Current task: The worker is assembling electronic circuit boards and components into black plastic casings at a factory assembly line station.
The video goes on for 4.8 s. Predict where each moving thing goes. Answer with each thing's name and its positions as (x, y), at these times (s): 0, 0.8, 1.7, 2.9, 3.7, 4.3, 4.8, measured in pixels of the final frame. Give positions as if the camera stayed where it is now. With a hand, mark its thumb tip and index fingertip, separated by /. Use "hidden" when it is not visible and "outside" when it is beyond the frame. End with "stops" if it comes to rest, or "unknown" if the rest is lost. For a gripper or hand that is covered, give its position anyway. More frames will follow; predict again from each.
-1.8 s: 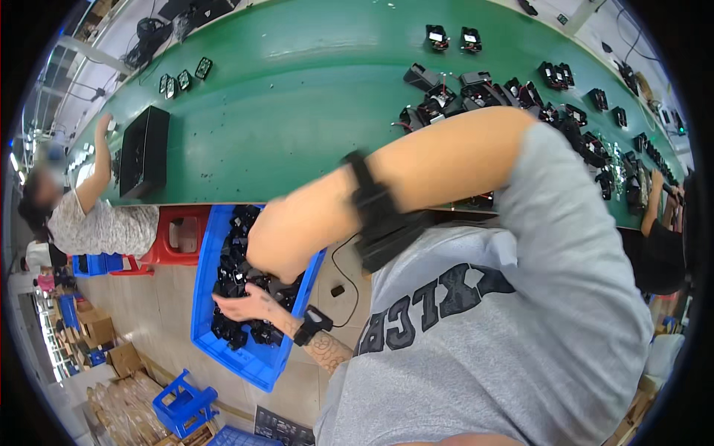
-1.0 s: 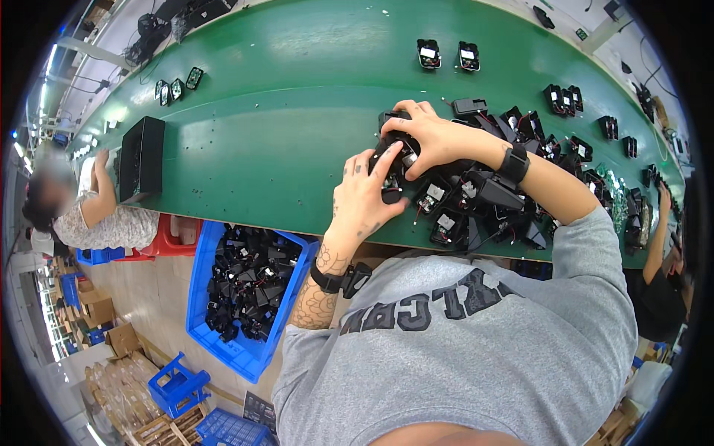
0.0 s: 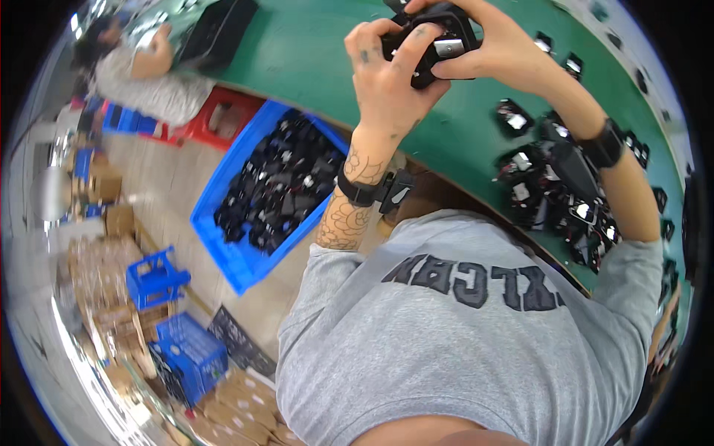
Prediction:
bunch of black plastic casings: (433, 42) (291, 188) hidden hidden hidden hidden hidden
bunch of black plastic casings: (524, 184) (524, 184) (530, 177) (538, 171) (507, 136) (290, 184) (288, 159)
left hand: (434, 78)/(425, 34) (296, 203)/(285, 181) (502, 187)/(551, 146) (502, 188)/(543, 156) (481, 166)/(513, 132) (315, 190)/(276, 160) (289, 155)/(258, 147)
right hand: (432, 55)/(411, 22) (299, 188)/(293, 159) (506, 228)/(536, 173) (502, 199)/(545, 153) (463, 180)/(511, 120) (296, 204)/(281, 163) (300, 177)/(295, 158)

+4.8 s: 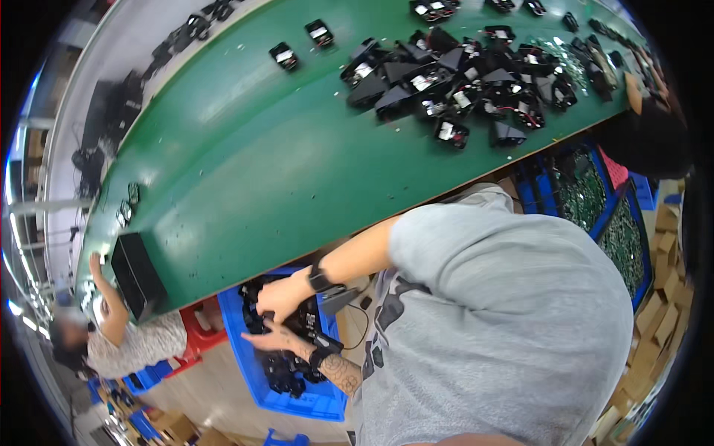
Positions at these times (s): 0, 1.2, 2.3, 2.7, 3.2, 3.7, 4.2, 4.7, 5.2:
bunch of black plastic casings: (390, 84) (400, 99) (381, 98) (367, 64) (233, 268) (263, 325) hidden hidden hidden
black plastic casing: hidden hidden hidden hidden hidden (381, 133) (381, 133) (363, 138) (283, 340)
black plastic casing: hidden hidden hidden hidden hidden (401, 102) (401, 102) (396, 108) (381, 130)
left hand: (264, 315)/(241, 331) (403, 139)/(393, 70) (399, 123)/(367, 62) (390, 93)/(348, 28) (256, 272)/(189, 271) (255, 326)/(250, 317) (262, 279)/(241, 274) (380, 154)/(365, 134) (279, 327)/(280, 330)
right hand: (283, 327)/(267, 318) (415, 126)/(406, 70) (388, 123)/(363, 73) (374, 93)/(339, 41) (253, 278)/(196, 277) (268, 331)/(252, 312) (332, 269)/(310, 261) (400, 123)/(389, 88) (346, 168)/(319, 149)

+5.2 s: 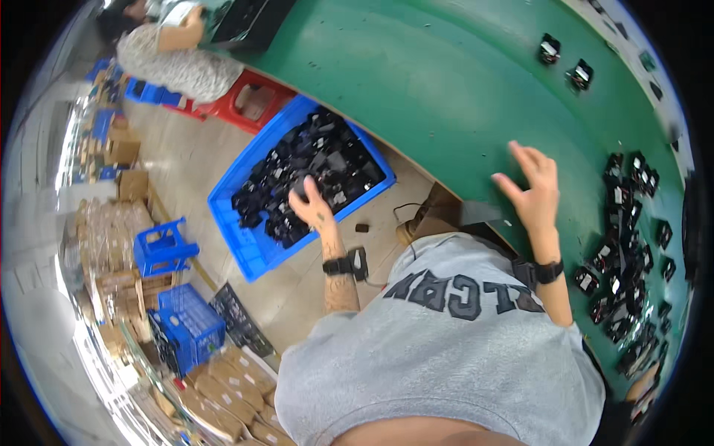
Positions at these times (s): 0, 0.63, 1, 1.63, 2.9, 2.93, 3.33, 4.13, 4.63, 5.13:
black plastic casing: (551, 187) (522, 182) (374, 197) (335, 172) hidden hidden hidden hidden hidden hidden
black plastic casing: hidden (423, 201) (313, 206) hidden hidden hidden hidden hidden hidden hidden
bunch of black plastic casings: hidden hidden hidden hidden (600, 199) (603, 200) (599, 220) (605, 228) (632, 210) (638, 180)
left hand: (314, 179)/(309, 180) (432, 203)/(424, 193) (288, 205)/(302, 194) (345, 179)/(325, 164) (570, 201)/(615, 174) (568, 205)/(613, 178) (569, 239)/(610, 222) (573, 237)/(595, 224) (617, 230)/(623, 194) (634, 218)/(638, 163)
right hand: (512, 172)/(520, 142) (503, 175)/(502, 163) (366, 176)/(358, 184) (356, 178)/(351, 168) (588, 209)/(613, 181) (590, 219)/(619, 189) (585, 244)/(609, 222) (597, 243)/(611, 223) (642, 234)/(631, 187) (646, 194)/(637, 151)

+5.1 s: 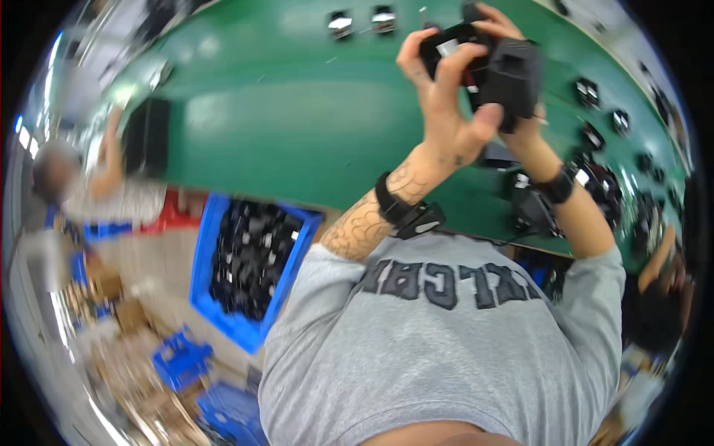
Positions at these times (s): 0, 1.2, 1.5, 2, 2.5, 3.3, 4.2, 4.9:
bunch of black plastic casings: hidden (532, 177) (532, 177) (548, 170) (555, 171) (492, 133) (426, 113) (426, 113)
bunch of black plastic casings: hidden (603, 187) (603, 187) (603, 187) (603, 187) (603, 187) (587, 179) (562, 178)
left hand: (502, 113)/(470, 52) (249, 219)/(221, 215) (501, 236)/(547, 189) (522, 194)/(554, 156) (525, 171)/(556, 152) (468, 136)/(489, 99) (554, 163)/(581, 147) (578, 185)/(591, 179)
right hand: (509, 75)/(474, 41) (323, 261)/(297, 239) (564, 206)/(602, 190) (551, 184)/(574, 160) (570, 187)/(586, 173) (507, 139)/(512, 123) (537, 162)/(554, 145) (574, 198)/(592, 187)

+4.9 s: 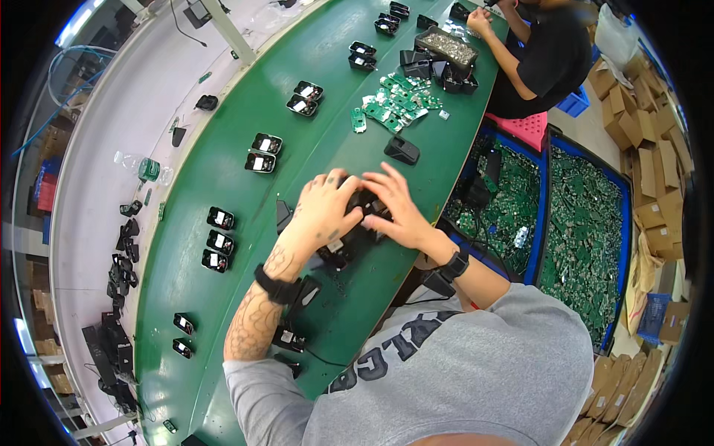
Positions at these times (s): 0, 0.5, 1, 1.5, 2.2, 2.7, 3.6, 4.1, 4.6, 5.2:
handful of black plastic casings: (415, 64) (415, 64) (421, 57) (415, 65) (395, 78) (399, 97) outside outside hidden hidden
handful of black plastic casings: (455, 79) (455, 79) (448, 80) (453, 83) (428, 65) (415, 59) (465, 58) (330, 440) (326, 445) hidden
left hand: (357, 208)/(355, 184) (388, 183)/(386, 170) (411, 80)/(424, 55) (417, 83)/(417, 62) (398, 91)/(399, 71) (406, 108)/(402, 89) outside outside (338, 441)/outside (263, 416)/(240, 397)
right hand: (368, 218)/(365, 185) (429, 111)/(432, 93) (434, 94)/(443, 70) (447, 92)/(457, 81) (418, 75)/(437, 58) (408, 71)/(423, 57) (453, 43)/(448, 26) (321, 441)/(326, 441) (340, 436)/(329, 436) (483, 170)/(508, 159)

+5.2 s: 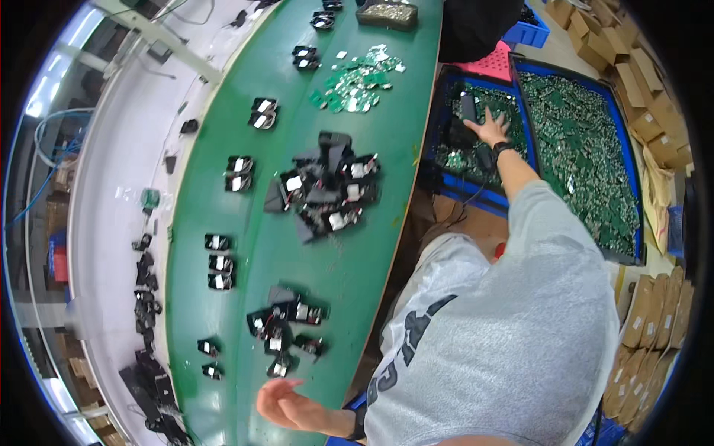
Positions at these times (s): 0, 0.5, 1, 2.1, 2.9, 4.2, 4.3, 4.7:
handful of green circuit boards: (480, 132) (480, 132) (469, 139) (583, 168) (626, 129) (362, 89) stops
left hand: (283, 400)/(258, 383) (493, 157)/(488, 151) (485, 176)/(482, 149) (582, 160)/(574, 146) (629, 143)/(623, 128) (180, 275)/(174, 264) (174, 349)/(169, 346) (222, 369)/(215, 367)
right hand: (465, 119)/(486, 103) (488, 132)/(501, 122) (463, 139)/(472, 135) (589, 172)/(598, 171) (575, 134)/(566, 119) (377, 36)/(372, 32) (400, 38)/(390, 38) (278, 187)/(266, 176)

